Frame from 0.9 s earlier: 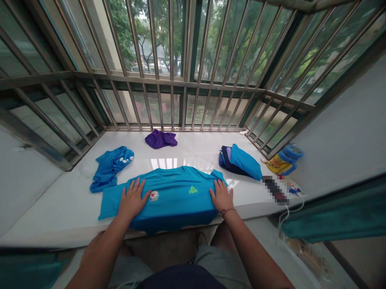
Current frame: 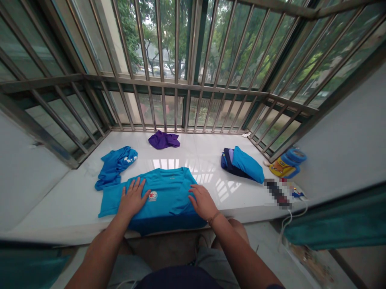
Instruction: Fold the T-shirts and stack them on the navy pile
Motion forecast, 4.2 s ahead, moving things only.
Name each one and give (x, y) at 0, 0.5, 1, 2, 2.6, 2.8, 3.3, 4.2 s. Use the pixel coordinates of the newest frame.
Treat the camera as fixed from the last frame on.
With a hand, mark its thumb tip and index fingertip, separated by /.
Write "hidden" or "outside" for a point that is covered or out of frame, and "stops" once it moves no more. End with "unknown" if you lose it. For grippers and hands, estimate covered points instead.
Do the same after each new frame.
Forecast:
turquoise T-shirt with green logo: (164, 199) (162, 199) (169, 200) (170, 199) (172, 200) (173, 199) stops
left hand: (149, 190)/(144, 180) (117, 198)/(103, 201) (158, 202)/(159, 192) (152, 212)/(150, 214) (160, 192)/(161, 183) (160, 189)/(160, 178) (156, 176)/(155, 172) (154, 168)/(154, 168)
right hand: (188, 198)/(187, 192) (187, 198)/(187, 186) (187, 198)/(187, 186) (188, 198)/(187, 187) (185, 204)/(186, 195) (185, 219)/(189, 213) (191, 181)/(193, 179) (193, 170)/(193, 168)

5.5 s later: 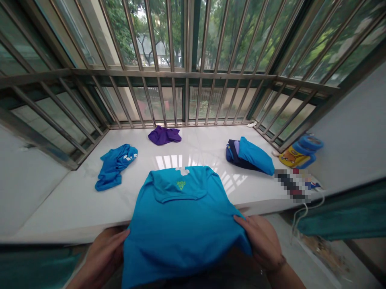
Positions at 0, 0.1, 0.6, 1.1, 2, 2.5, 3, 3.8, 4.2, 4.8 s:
turquoise T-shirt with green logo: (182, 221) (183, 209) (180, 174) (182, 155) (183, 193) (186, 189) (191, 189) (199, 188) (251, 171) (252, 150)
left hand: (129, 230)/(140, 229) (130, 205)/(144, 204) (159, 174)/(159, 167) (152, 160)/(151, 157) (154, 204)/(151, 201) (149, 194)/(144, 193) (142, 177)/(140, 179) (150, 180)/(147, 186) stops
right hand: (234, 215)/(226, 211) (230, 194)/(222, 191) (200, 172)/(202, 165) (212, 158)/(212, 155) (213, 186)/(211, 183) (230, 187)/(229, 184) unknown

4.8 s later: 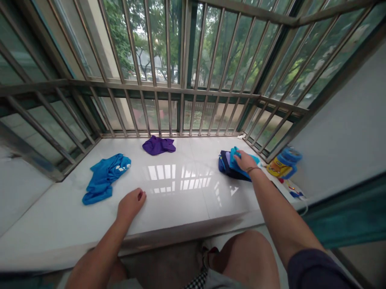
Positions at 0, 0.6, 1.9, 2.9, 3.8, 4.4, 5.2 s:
purple T-shirt with pink stripes: (158, 146) (158, 146) (165, 178) (166, 188) (164, 186) (164, 189) (161, 221)
left hand: (143, 193)/(141, 200) (145, 193)/(144, 198) (146, 191)/(145, 197) (146, 191)/(145, 197) (145, 193)/(143, 201) (147, 214)/(143, 224) (158, 223)/(161, 223)
right hand: (237, 155)/(238, 152) (162, 162)/(162, 155) (170, 211)/(170, 214) (179, 197)/(181, 187) (178, 200)/(180, 188) (179, 197)/(178, 190) (156, 278)/(148, 270)

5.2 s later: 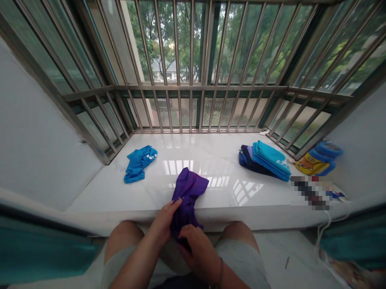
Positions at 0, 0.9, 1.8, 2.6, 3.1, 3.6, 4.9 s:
purple T-shirt with pink stripes: (187, 199) (226, 223) (191, 140) (207, 190) (186, 198) (184, 200) (189, 230)
left hand: (185, 200)/(186, 202) (190, 209)/(189, 213) (128, 83)/(126, 86) (183, 248)/(188, 243) unknown
right hand: (183, 245)/(177, 237) (234, 188)/(231, 192) (258, 78)/(262, 83) (255, 193)/(253, 193) (203, 210)/(195, 195) (210, 185)/(207, 174) (214, 227)/(210, 236)

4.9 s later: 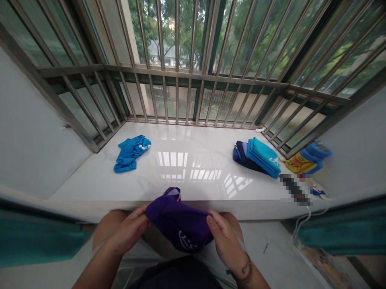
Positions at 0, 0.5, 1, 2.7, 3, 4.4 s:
purple T-shirt with pink stripes: (179, 222) (174, 248) (174, 228) (180, 216) (176, 210) (179, 179)
left hand: (156, 210)/(164, 208) (158, 254)/(170, 243) unknown
right hand: (205, 220)/(199, 228) (178, 256)/(175, 211) (191, 233)/(194, 231) (245, 223)/(238, 217) (248, 187)/(244, 187) (191, 212)/(195, 197)

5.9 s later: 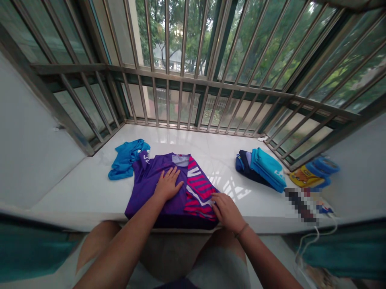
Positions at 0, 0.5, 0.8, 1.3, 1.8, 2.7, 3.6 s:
purple T-shirt with pink stripes: (172, 191) (174, 191) (173, 191) (175, 191) (187, 192) (191, 193) (192, 193)
right hand: (213, 204)/(210, 201) (214, 183)/(214, 178) (199, 183)/(202, 173) (194, 178)/(197, 169) (209, 183)/(212, 172) (209, 182)/(211, 172) (191, 194)/(194, 193)

